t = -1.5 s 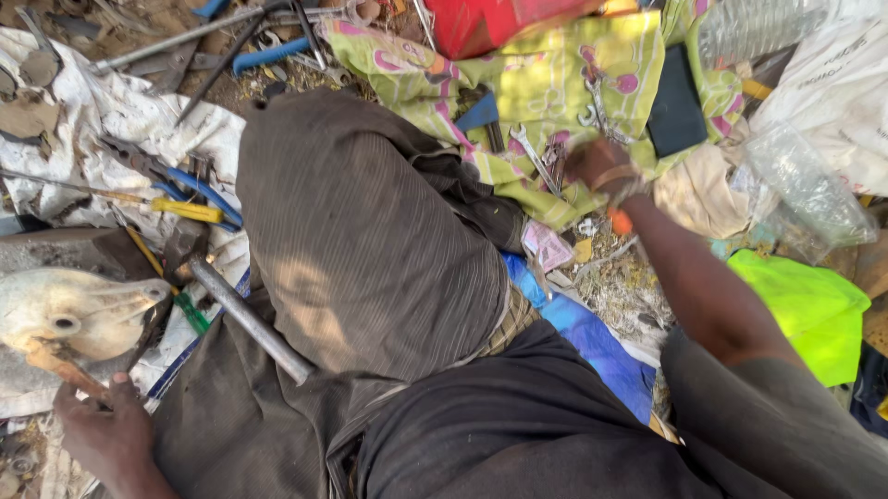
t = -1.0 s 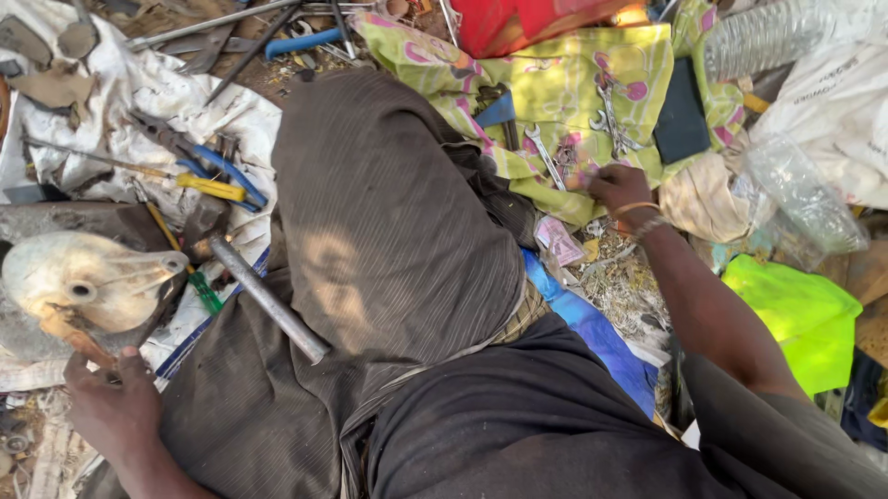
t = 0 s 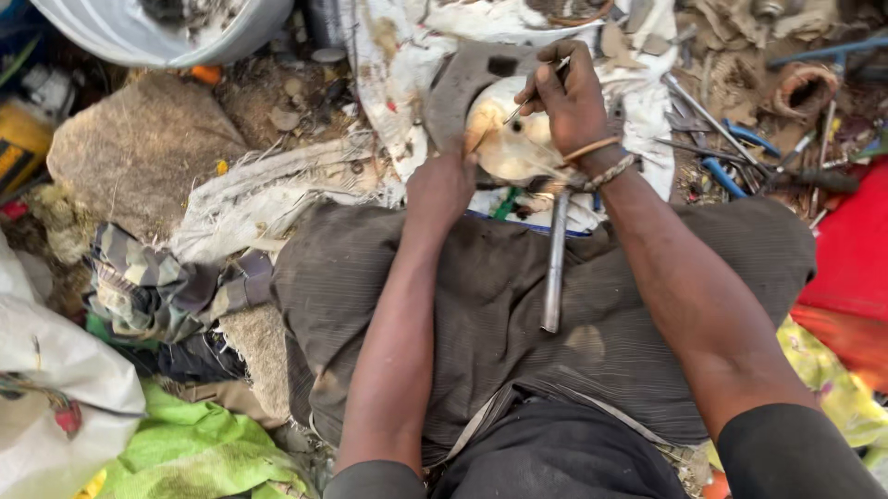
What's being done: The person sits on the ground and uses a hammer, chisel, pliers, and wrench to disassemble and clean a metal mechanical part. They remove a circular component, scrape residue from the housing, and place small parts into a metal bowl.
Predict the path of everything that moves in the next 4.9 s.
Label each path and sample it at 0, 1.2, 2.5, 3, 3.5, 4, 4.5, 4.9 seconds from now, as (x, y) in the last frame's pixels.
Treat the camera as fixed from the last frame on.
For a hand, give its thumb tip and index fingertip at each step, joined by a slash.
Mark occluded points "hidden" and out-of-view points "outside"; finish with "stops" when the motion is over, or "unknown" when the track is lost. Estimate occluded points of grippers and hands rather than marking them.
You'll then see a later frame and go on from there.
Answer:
round metal brake plate with rusty lever: (513, 132) (515, 115) (520, 121) (515, 119) (515, 121) (513, 117) (514, 126) (493, 76)
small silver wrench: (531, 97) (536, 100) (543, 95) (518, 79) (514, 75) (509, 83) stops
left hand: (472, 152)/(455, 136) (471, 146)/(465, 132) (476, 144)/(464, 130) (476, 143)/(466, 133) (476, 143)/(466, 132) (474, 142)/(465, 133) (497, 167)/(472, 142) (526, 169)/(504, 164)
right hand: (542, 64)/(543, 56) (553, 72)/(548, 75) (548, 84)/(558, 64) (540, 39)/(524, 21) (538, 30)/(519, 22) (522, 40)/(510, 41) (487, 72)/(491, 39) (494, 101)/(481, 88)

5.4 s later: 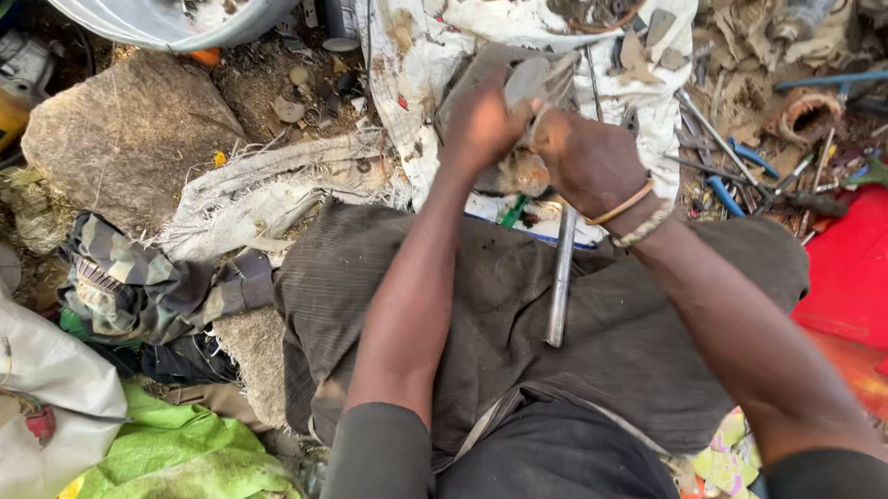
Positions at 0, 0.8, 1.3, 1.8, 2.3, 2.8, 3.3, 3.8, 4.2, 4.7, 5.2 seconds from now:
round metal brake plate with rusty lever: (534, 91) (541, 95) (539, 101) (512, 105) (523, 107) (529, 109) (535, 107) (528, 102) (523, 100) (533, 110) (535, 104)
small silver wrench: (536, 122) (541, 126) hidden hidden hidden hidden hidden hidden (554, 136) (522, 111) (521, 120)
hammer with steel handle: (562, 269) (562, 269) (562, 269) (562, 269) (562, 269) (591, 267) (743, 59) (742, 73) (654, 183) (599, 267) (596, 267)
left hand: (539, 107)/(508, 86) (537, 101)/(510, 85) (539, 103)/(507, 85) (510, 105)/(484, 70) (534, 150)/(539, 136) (533, 156)/(547, 127) (531, 160)/(551, 132) (528, 157)/(540, 141) (544, 140)/(538, 133) (539, 125)/(533, 122) (541, 129)/(528, 135)
right hand: (543, 136)/(547, 131) (545, 161)/(574, 167) (543, 173)/(554, 178) (533, 142)/(534, 138) (609, 112)/(625, 122) (574, 242)/(572, 228) (692, 57)/(712, 39) (679, 64)/(678, 66) (623, 152)/(630, 158) (570, 226)/(575, 229) (565, 221)/(567, 229)

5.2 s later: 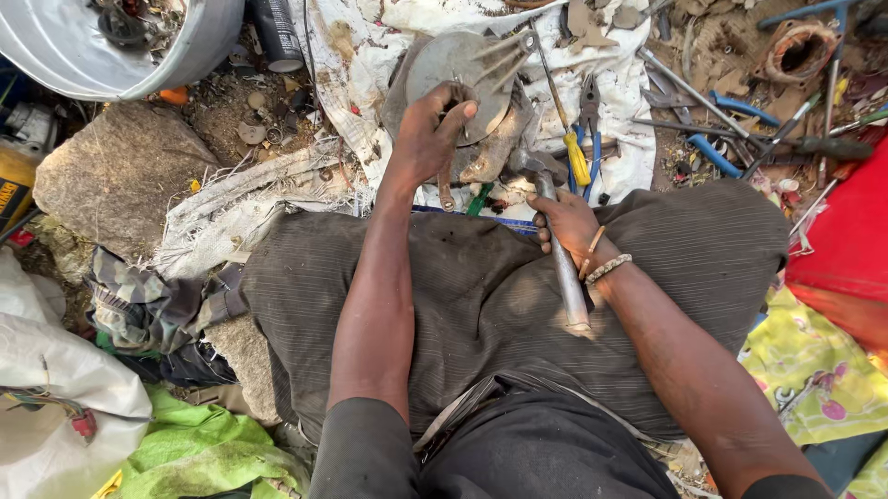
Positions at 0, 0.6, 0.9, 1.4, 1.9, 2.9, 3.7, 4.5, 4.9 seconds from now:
round metal brake plate with rusty lever: (463, 80) (463, 78) (461, 80) (464, 86) (458, 92) (460, 89) (468, 87) (488, 81) (473, 97)
small silver wrench: (452, 100) (455, 91) (462, 96) (458, 128) hidden hidden hidden (482, 153) (485, 147)
hammer with steel handle: (559, 241) (557, 241) (553, 241) (554, 241) (551, 246) (551, 242) (539, 267) (536, 276) (532, 271)
left hand: (472, 106)/(467, 114) (475, 101)/(462, 99) (468, 108)/(464, 114) (460, 138)/(463, 119) (479, 145)/(471, 125) (468, 140)/(473, 138) (468, 146)/(474, 137) (462, 144)/(477, 97) (469, 86)/(437, 41)
right hand: (529, 196)/(535, 203) (526, 196)/(533, 203) (523, 197)/(531, 204) (523, 198)/(532, 206) (525, 198)/(531, 211) (507, 190)/(515, 206) (502, 224)/(507, 237) (525, 207)/(537, 183) (485, 180)/(503, 156)

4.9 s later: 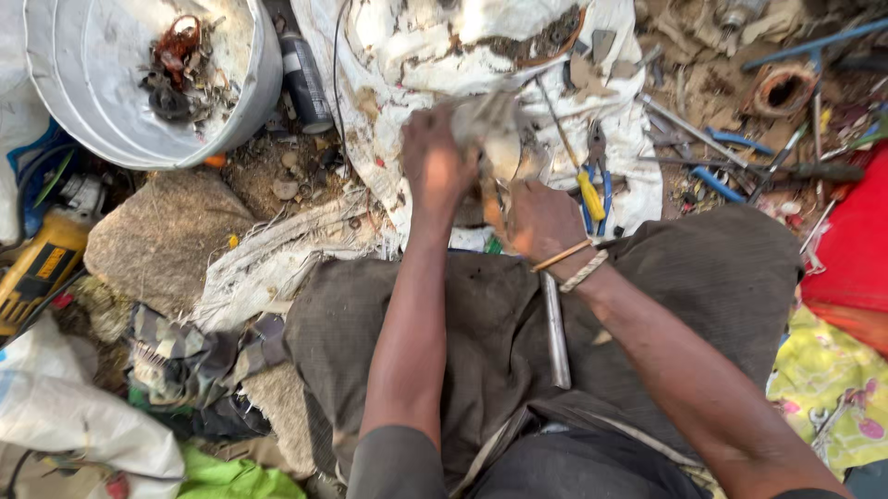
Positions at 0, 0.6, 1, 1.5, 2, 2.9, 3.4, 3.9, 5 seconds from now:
round metal brake plate with rusty lever: (486, 136) (472, 135) (478, 138) (477, 129) (466, 124) (476, 135) (476, 134) (475, 132) (481, 129)
small silver wrench: (500, 181) (505, 170) (542, 190) (511, 150) (478, 127) (543, 173) (522, 172) (502, 172) (575, 187)
left hand: (481, 126)/(449, 89) (477, 114)/(441, 88) (478, 108)/(440, 85) (478, 112)/(443, 89) (474, 109)/(441, 90) (474, 110)/(440, 91) (474, 112)/(439, 93) (467, 112)/(440, 92) (490, 153)/(456, 92)
right hand: (502, 211)/(518, 188) (507, 202)/(517, 169) (554, 195)/(554, 180) (527, 152)/(530, 157) (511, 158)/(518, 160) (552, 186)/(549, 172) (516, 137)/(528, 146) (509, 164)/(519, 176) (556, 190)/(568, 190)

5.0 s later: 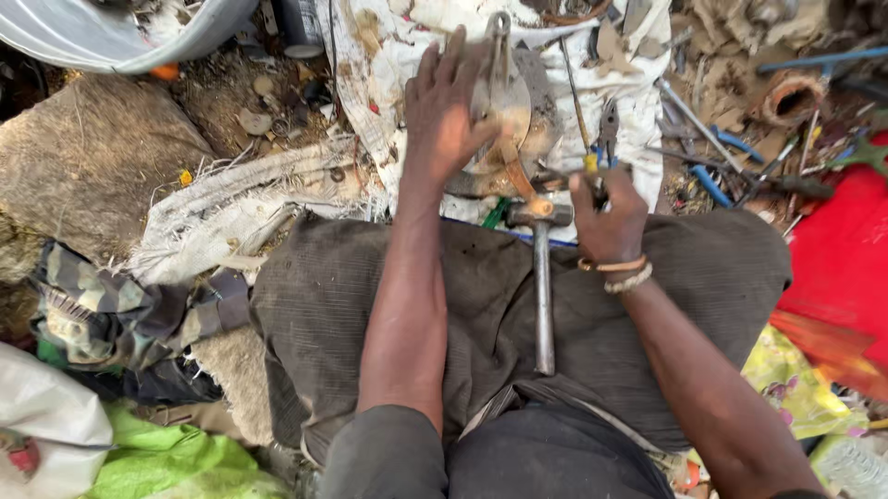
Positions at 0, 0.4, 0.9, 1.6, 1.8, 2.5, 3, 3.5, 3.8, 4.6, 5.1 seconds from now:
round metal brake plate with rusty lever: (502, 103) (499, 94) (491, 91) (483, 112) (490, 115) (484, 117) (482, 115) (490, 112) (488, 119) (491, 104) (489, 113)
small silver wrench: (594, 180) (551, 101) (518, 99) (578, 147) (561, 143) (545, 137) (542, 132) (548, 136) (551, 138) (555, 135) (551, 124)
left hand: (509, 130)/(480, 57) (494, 152)/(500, 102) (502, 149)/(496, 102) (497, 172)/(502, 135) (497, 175)/(507, 137) (503, 180)/(502, 135) (501, 180)/(501, 135) (507, 172)/(506, 131) (512, 179)/(507, 135) (509, 177)/(509, 138) (516, 171)/(501, 136)
right hand: (575, 180)/(585, 182) (551, 90)/(568, 110) (522, 96)/(536, 110) (596, 138)/(581, 134) (575, 123)/(568, 114) (556, 115)/(559, 99) (552, 110)/(552, 99) (535, 179)/(532, 176) (565, 112)/(570, 95) (568, 129)/(572, 114) (554, 105)/(551, 99)

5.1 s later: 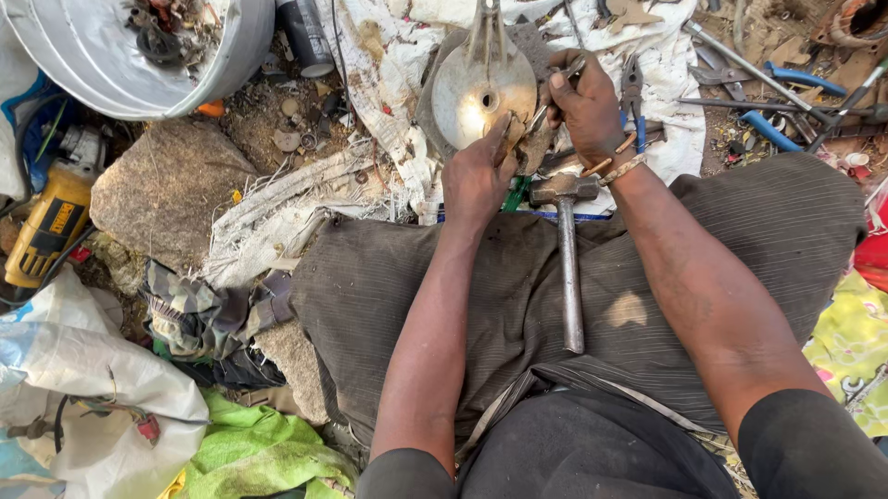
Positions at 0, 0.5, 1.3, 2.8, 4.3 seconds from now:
small silver wrench: (555, 91) (577, 95) (555, 100) (560, 118) (556, 100)
right hand: (553, 71)/(554, 65) (582, 92)/(593, 70) (557, 87)/(559, 84) (568, 120)/(573, 106) (566, 77)/(566, 81)

